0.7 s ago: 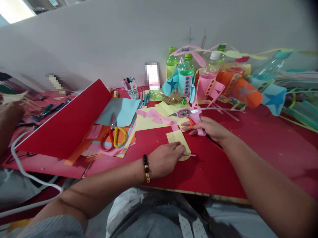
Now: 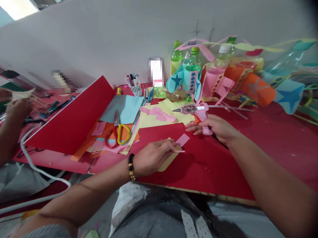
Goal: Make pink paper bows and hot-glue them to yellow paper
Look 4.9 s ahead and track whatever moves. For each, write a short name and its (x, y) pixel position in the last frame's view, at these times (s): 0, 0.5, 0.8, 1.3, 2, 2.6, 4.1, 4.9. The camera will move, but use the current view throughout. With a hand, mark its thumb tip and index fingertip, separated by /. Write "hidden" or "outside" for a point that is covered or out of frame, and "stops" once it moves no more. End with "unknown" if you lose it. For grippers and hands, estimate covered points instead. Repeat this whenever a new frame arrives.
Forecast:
pink hot glue gun: (198, 111) (196, 114) (194, 114) (193, 121) (192, 126) (206, 109) (190, 123) (188, 125)
yellow paper piece with a rounded end: (168, 160) (165, 151) (164, 146) (162, 139) (162, 137) (171, 136) (176, 137) (176, 138)
thin short pink paper strip: (179, 151) (196, 151) (194, 148) (169, 151) (162, 143) (171, 135) (188, 143) (189, 143)
wide long pink paper strip: (182, 140) (190, 138) (192, 138) (182, 142) (211, 166) (216, 166) stops
left hand: (173, 153)/(178, 152) (190, 149)/(188, 151) (189, 147)/(191, 146) (164, 152)/(170, 147) (160, 145)/(167, 145) (174, 137)/(172, 139) (179, 151)/(189, 149) (179, 151)/(188, 148)
right hand: (200, 125)/(195, 121) (196, 125)/(192, 117) (196, 127)/(194, 115) (197, 132)/(190, 121) (199, 138)/(197, 137) (196, 124)/(196, 126) (190, 134)/(189, 129) (192, 134)/(184, 126)

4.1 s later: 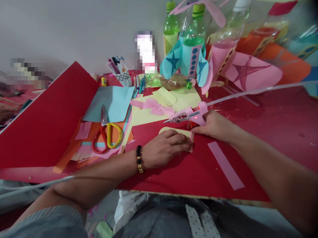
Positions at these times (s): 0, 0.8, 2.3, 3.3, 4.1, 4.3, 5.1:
pink hot glue gun: (193, 116) (190, 118) (190, 119) (192, 120) (190, 119) (193, 115) (219, 110)
thin short pink paper strip: (192, 141) (193, 141) (192, 139) (185, 133) stops
left hand: (181, 151)/(193, 148) (182, 152)/(192, 146) (180, 153)/(192, 147) (179, 154)/(184, 147) (182, 156)/(190, 138) (182, 156)/(189, 139) (183, 158)/(187, 140)
right hand: (193, 130)/(192, 123) (195, 129)/(185, 120) (195, 131)/(185, 121) (196, 130)/(191, 125) (192, 137)/(191, 133) (191, 135)/(192, 129) (215, 124)/(210, 118)

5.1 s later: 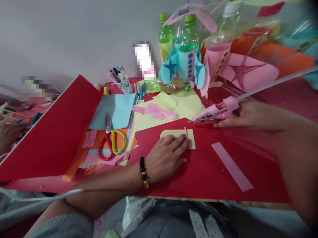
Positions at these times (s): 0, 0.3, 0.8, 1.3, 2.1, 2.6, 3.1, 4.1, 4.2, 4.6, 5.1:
pink hot glue gun: (220, 110) (214, 115) (213, 115) (211, 115) (210, 116) (213, 118) (215, 122) (218, 126) (218, 125) (214, 118) (212, 117)
yellow paper piece with a rounded end: (178, 136) (172, 135) stops
thin short pink paper strip: (187, 134) (180, 132) stops
right hand: (217, 124)/(211, 119) (211, 126)/(211, 126) (209, 128)/(221, 132) (209, 128)/(220, 133) (207, 129)/(214, 131) (211, 131)/(221, 136) (215, 135)/(217, 138) (220, 140)/(209, 135) (219, 139)/(207, 133) (212, 132)/(213, 132) (209, 130)/(214, 129)

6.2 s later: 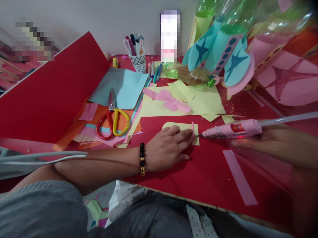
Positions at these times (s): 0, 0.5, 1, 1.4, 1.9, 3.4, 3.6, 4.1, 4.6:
pink hot glue gun: (238, 130) (238, 119) (254, 120) (253, 125) hidden (256, 126) stops
thin short pink paper strip: (193, 130) (193, 129) (193, 129) (195, 129) (195, 129) (198, 133) stops
left hand: (190, 159)/(196, 140) (190, 159)/(195, 139) (190, 158)/(195, 139) (191, 158)/(198, 137) (188, 151)/(198, 139) (189, 151)/(198, 140) stops
right hand: (232, 143)/(230, 143) (229, 133)/(232, 133) (249, 134)/(269, 137) (254, 135)/(261, 139) unknown

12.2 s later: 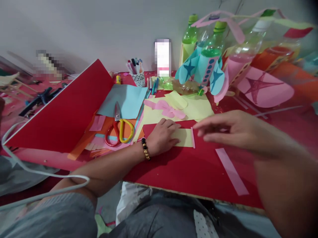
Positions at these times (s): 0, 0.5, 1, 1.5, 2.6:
yellow paper piece with a rounded end: (182, 138) (182, 139) (177, 146) (183, 154) (183, 151)
thin short pink paper strip: (193, 138) (193, 140) (189, 130) (184, 135) (184, 133)
left hand: (179, 140)/(182, 127) (178, 135)/(176, 134) (183, 136)/(179, 131) (183, 136)/(180, 136) (181, 132)/(179, 133)
right hand: (201, 134)/(194, 127) (193, 129)/(188, 114) (189, 137)/(191, 139) (186, 137)/(186, 137) (187, 133)/(187, 135)

